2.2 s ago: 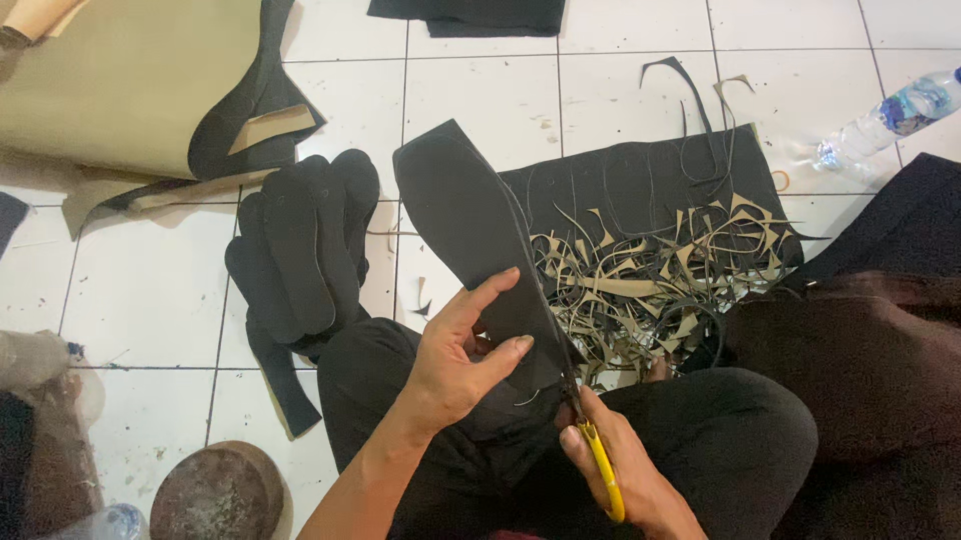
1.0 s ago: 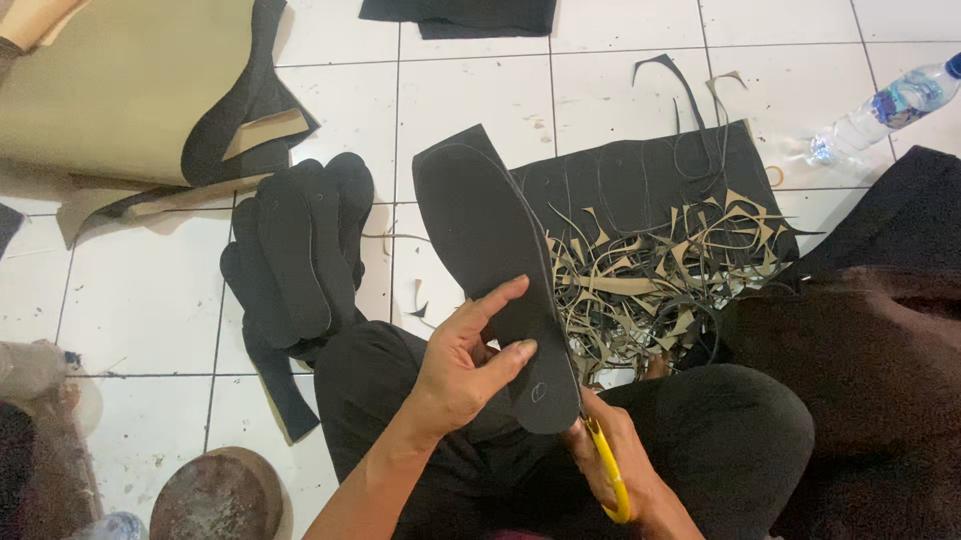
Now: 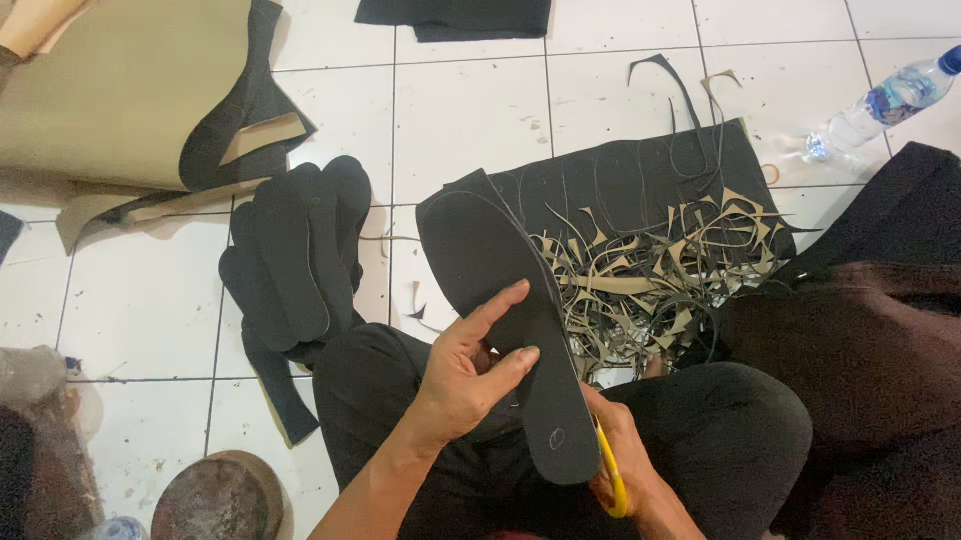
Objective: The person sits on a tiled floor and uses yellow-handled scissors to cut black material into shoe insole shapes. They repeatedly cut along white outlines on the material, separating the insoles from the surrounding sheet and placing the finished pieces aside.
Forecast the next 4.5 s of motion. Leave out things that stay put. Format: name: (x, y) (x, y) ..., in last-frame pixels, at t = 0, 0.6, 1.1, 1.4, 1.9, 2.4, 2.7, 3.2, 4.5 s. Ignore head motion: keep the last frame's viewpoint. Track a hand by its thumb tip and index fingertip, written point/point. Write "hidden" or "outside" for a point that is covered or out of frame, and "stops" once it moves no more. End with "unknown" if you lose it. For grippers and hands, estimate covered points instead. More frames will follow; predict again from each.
yellow-handled scissors: (599, 435) (591, 426) (593, 419) (587, 417) (599, 414) (601, 415) (609, 407) (612, 411) (620, 416)
black insole piece: (514, 320) (530, 363) (529, 359) (526, 364) (533, 383) (523, 389) (531, 401) (506, 404) (468, 427)
left hand: (531, 359)/(526, 294) (521, 350)/(508, 290) (516, 352)/(510, 293) (512, 342)/(500, 283) (523, 357)/(516, 295) (517, 366)/(518, 305) (532, 382)/(538, 320) (512, 380)/(529, 322) (489, 406)/(529, 357)
right hand: (557, 430)/(543, 387) (546, 433)/(541, 389) (571, 413)/(558, 420) (565, 418)/(555, 410) (578, 412)/(560, 410) (580, 419)/(564, 413) (588, 406)/(557, 375) (588, 412)/(602, 428) (596, 422)/(618, 438)

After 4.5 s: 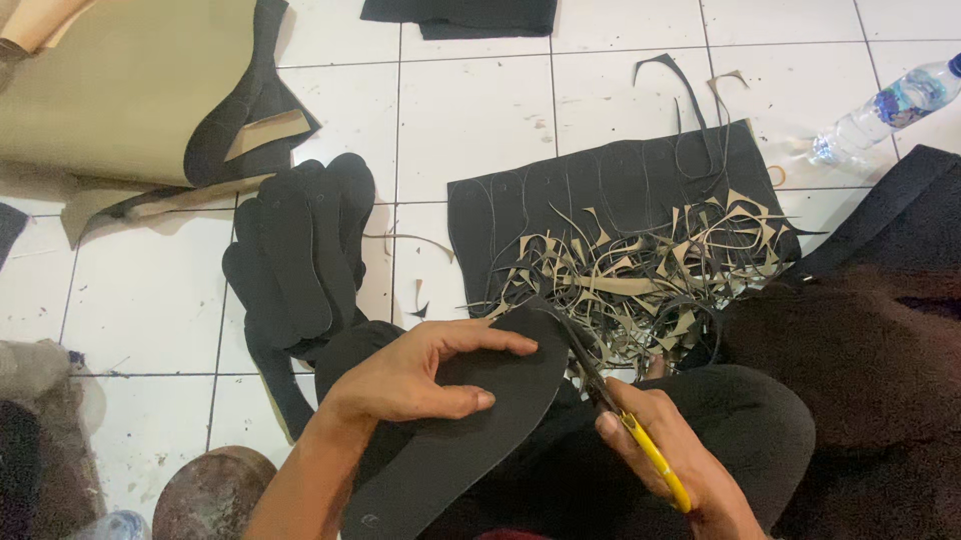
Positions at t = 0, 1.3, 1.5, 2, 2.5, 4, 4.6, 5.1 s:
yellow-handled scissors: (623, 417) (599, 404) (603, 405) (605, 407) (597, 405) (607, 407) (610, 413) (615, 417)
black insole piece: (470, 426) (427, 345) (427, 341) (420, 314) (415, 309) (422, 279) (425, 268) (429, 263)
left hand: (492, 406)/(532, 357) (548, 353)/(552, 380) (543, 351)/(548, 357) (530, 348)/(535, 355) (552, 349)/(550, 352) (544, 345)/(534, 337) (530, 348)/(524, 334) (524, 356)/(516, 342)
right hand: (599, 423)/(621, 439) (578, 413)/(557, 364) (585, 409)/(566, 402) (584, 406)/(567, 403) (577, 413)/(562, 407) (582, 406)/(578, 407) (587, 415)/(597, 430) (592, 422)/(610, 440)

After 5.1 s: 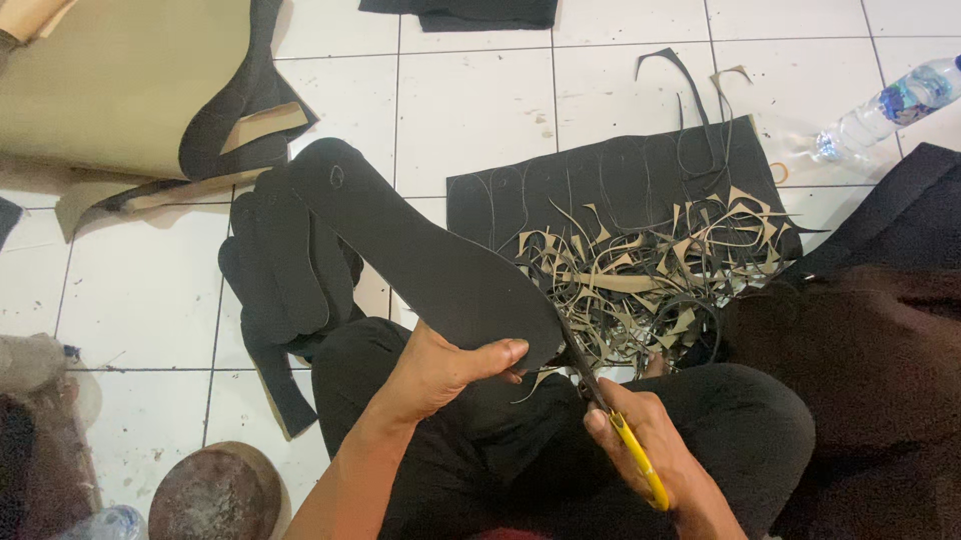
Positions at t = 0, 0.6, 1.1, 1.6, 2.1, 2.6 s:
yellow-handled scissors: (614, 415) (614, 404) (615, 378) (654, 354) (664, 313) (670, 297)
black insole piece: (426, 258) (433, 258) (395, 257) (298, 252) stops
left hand: (522, 354)/(514, 340) (511, 363)/(508, 334) (463, 349)/(461, 339) (268, 339)/(235, 327) (453, 285)/(435, 270) (503, 259)/(490, 255)
right hand: (590, 421)/(609, 438) (595, 409)/(603, 429) (599, 381)/(597, 406) (650, 361)/(642, 382) (635, 329)/(640, 330) (646, 312)/(648, 317)

